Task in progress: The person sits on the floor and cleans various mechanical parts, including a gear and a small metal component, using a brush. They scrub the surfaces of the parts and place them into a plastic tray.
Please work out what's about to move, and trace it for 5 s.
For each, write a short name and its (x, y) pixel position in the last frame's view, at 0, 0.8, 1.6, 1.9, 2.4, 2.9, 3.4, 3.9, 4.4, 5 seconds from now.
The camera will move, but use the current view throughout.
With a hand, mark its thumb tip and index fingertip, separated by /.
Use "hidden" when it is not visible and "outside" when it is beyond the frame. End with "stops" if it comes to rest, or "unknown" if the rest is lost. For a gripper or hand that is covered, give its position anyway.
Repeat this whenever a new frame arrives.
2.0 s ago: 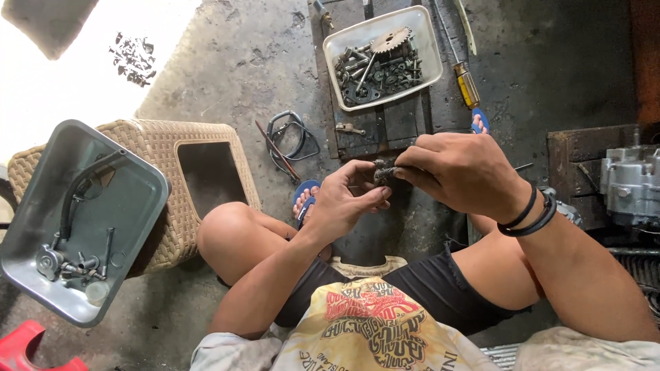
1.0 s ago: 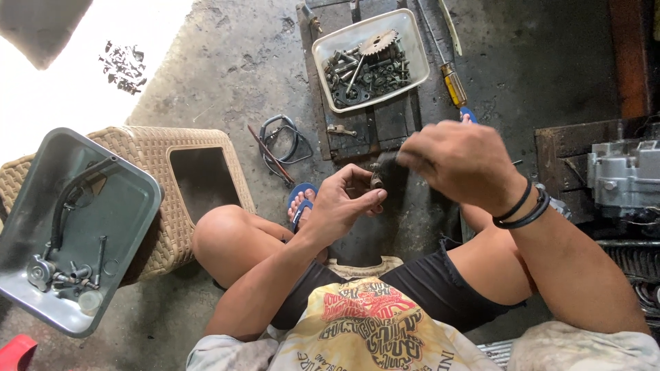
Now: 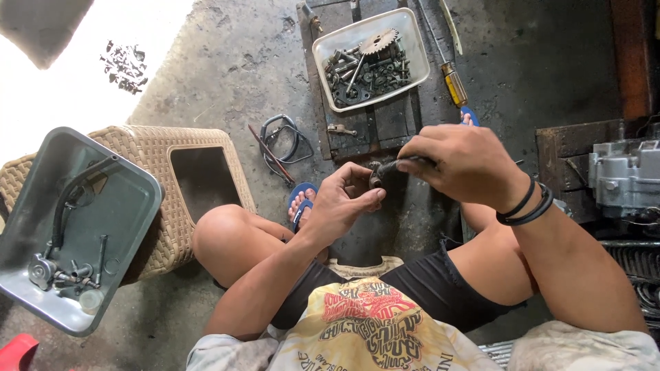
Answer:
small metal rocker arm: (374, 181) (376, 171) (344, 182) (337, 170) (345, 172) (355, 158) (346, 183) (348, 184) (348, 184) (354, 186)
small dark cleaning brush: (400, 164) (413, 152) (392, 173) (392, 168) (377, 180) (390, 153) (394, 170) (384, 176) (377, 178) (384, 182)
left hand: (383, 192)/(378, 178) (375, 181)/(370, 153) (335, 166)/(343, 158) (343, 171)/(339, 148) (347, 170)/(346, 138) (354, 172)/(344, 138) (346, 183)/(346, 171) (345, 181)/(347, 174) (347, 183)/(345, 173) (352, 184)/(352, 177)
right hand: (400, 162)/(406, 156) (413, 153)/(412, 142) (391, 176)/(385, 168) (399, 170)/(392, 157) (361, 193)/(370, 193) (369, 160)/(362, 166) (398, 166)/(394, 156) (383, 176)/(378, 165) (380, 178)/(370, 168) (377, 183)/(374, 178)

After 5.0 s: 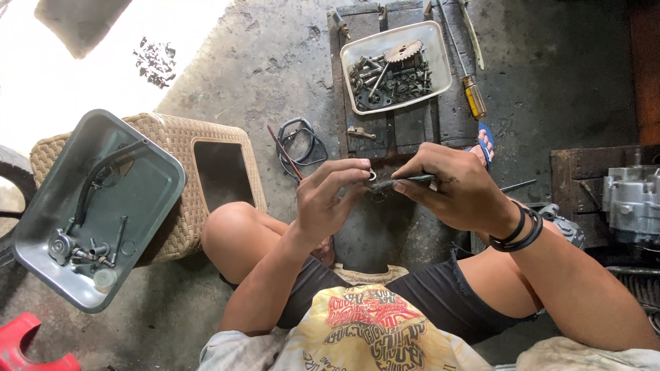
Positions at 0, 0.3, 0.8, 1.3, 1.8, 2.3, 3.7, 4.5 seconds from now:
small metal rocker arm: (373, 182) (373, 182) (382, 183) (379, 182) (380, 180) (378, 178) (383, 184) (389, 188)
small dark cleaning brush: (402, 180) (418, 165) (407, 178) (409, 181) (408, 180) (410, 168) (413, 174) (419, 176)
left hand: (371, 181)/(372, 173) (369, 181)/(372, 173) (377, 181)/(381, 175) (374, 178)/(380, 172) (373, 178)/(379, 172) (371, 180)/(372, 171) (378, 183)/(380, 176) (386, 190)/(387, 179)
right hand: (396, 181)/(393, 176) (410, 166)/(412, 163) (404, 174)/(404, 176) (403, 180)/(403, 177) (402, 178)/(400, 175) (402, 170)/(405, 165) (408, 175)/(404, 172) (412, 177)/(411, 174)

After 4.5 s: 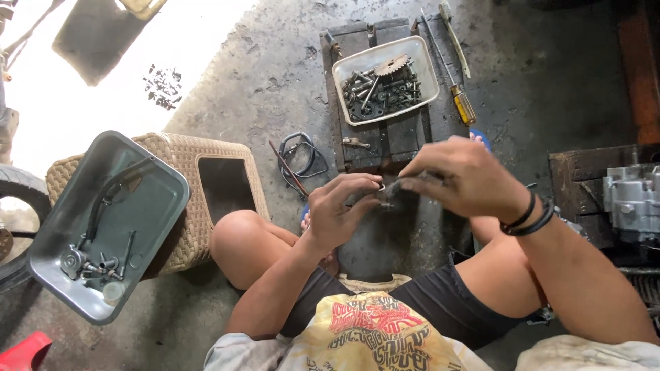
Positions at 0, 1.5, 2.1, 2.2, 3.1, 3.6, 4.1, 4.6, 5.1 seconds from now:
small metal rocker arm: (382, 193) (373, 186) (370, 189) (370, 188) (374, 192) (372, 192) (368, 197) (368, 235) (366, 265)
small dark cleaning brush: (409, 180) (395, 174) (394, 173) (397, 188) (402, 179) (399, 193) (397, 199) (394, 242) (419, 246)
left hand: (379, 194)/(379, 184) (371, 186)/(370, 177) (367, 187)/(368, 177) (367, 188)/(368, 179) (369, 191)/(372, 184) (371, 191)/(372, 183) (367, 196)/(366, 188) (368, 234)/(369, 230) (364, 264)/(358, 264)
right hand: (402, 181)/(402, 178) (395, 175)/(395, 172) (399, 173)/(398, 173) (395, 190)/(393, 187) (404, 178)/(406, 176) (397, 195)/(396, 193) (394, 196)/(391, 192) (389, 239)/(390, 231) (422, 251)/(425, 237)

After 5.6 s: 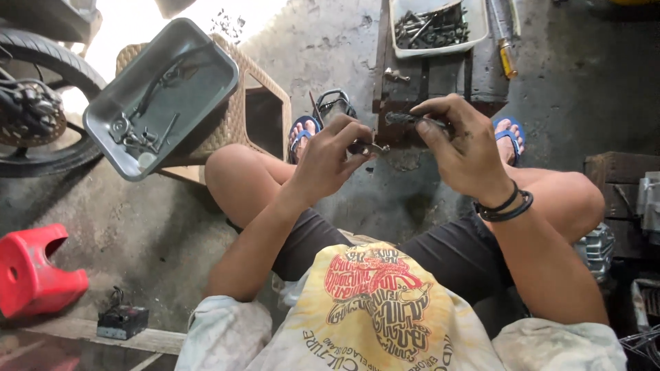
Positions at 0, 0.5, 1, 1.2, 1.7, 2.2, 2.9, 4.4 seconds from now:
small metal rocker arm: (371, 148) (370, 156) (360, 154) (359, 153) (358, 141) (359, 147) (372, 145) (373, 151)
small dark cleaning brush: (412, 120) (413, 125) (390, 146) (386, 145) (395, 136) (394, 144) (398, 144) (408, 139)
left hand: (370, 151)/(372, 138) (374, 163)/(372, 142) (361, 154)/(364, 135) (357, 152)/(361, 133) (351, 141)/(355, 129) (357, 145)/(360, 135) (370, 145)/(376, 139) (371, 154)/(376, 147)
right hand: (424, 116)/(414, 108) (416, 122)/(417, 113) (386, 141)/(384, 135) (384, 139)/(382, 135) (397, 133)/(394, 131) (396, 138)/(389, 142) (397, 139)/(397, 140) (407, 138)/(411, 137)

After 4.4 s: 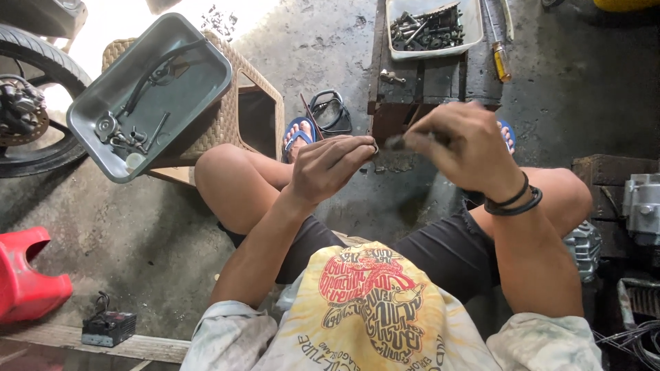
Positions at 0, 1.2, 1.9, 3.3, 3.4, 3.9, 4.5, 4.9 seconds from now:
small dark cleaning brush: (408, 141) (401, 156) (408, 139) (402, 159) (398, 151) (396, 151) (404, 144) (396, 159)
right hand: (407, 140)/(411, 139) (391, 154)/(399, 153) (409, 136)/(415, 134) (396, 157)/(400, 153) (397, 148)/(403, 145) (396, 147)/(401, 143) (405, 145)/(409, 140) (389, 159)/(393, 156)

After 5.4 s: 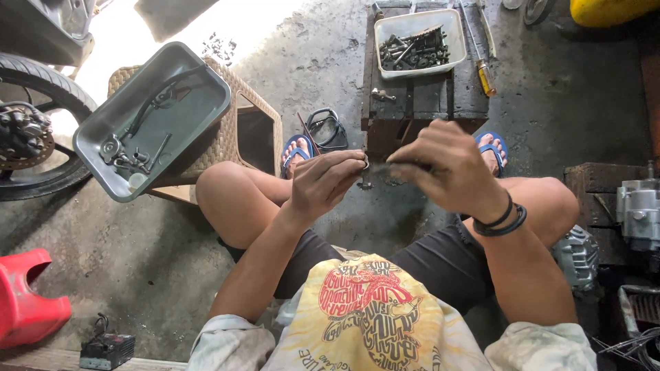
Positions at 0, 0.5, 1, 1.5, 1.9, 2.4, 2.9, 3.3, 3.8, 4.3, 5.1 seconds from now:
small dark cleaning brush: (392, 167) (398, 156) (388, 166) (390, 165) (394, 154) (395, 154) (393, 157) (390, 168) (392, 155) (393, 152) (388, 155)
right hand: (390, 168)/(390, 165) (398, 156)/(399, 150) (383, 166)/(389, 161) (382, 167)/(393, 162) (396, 154)/(402, 146) (396, 154)/(401, 148) (391, 155)/(399, 151) (390, 167)/(394, 165) (396, 155)/(400, 149) (395, 150)/(399, 148) (388, 150)/(394, 151)

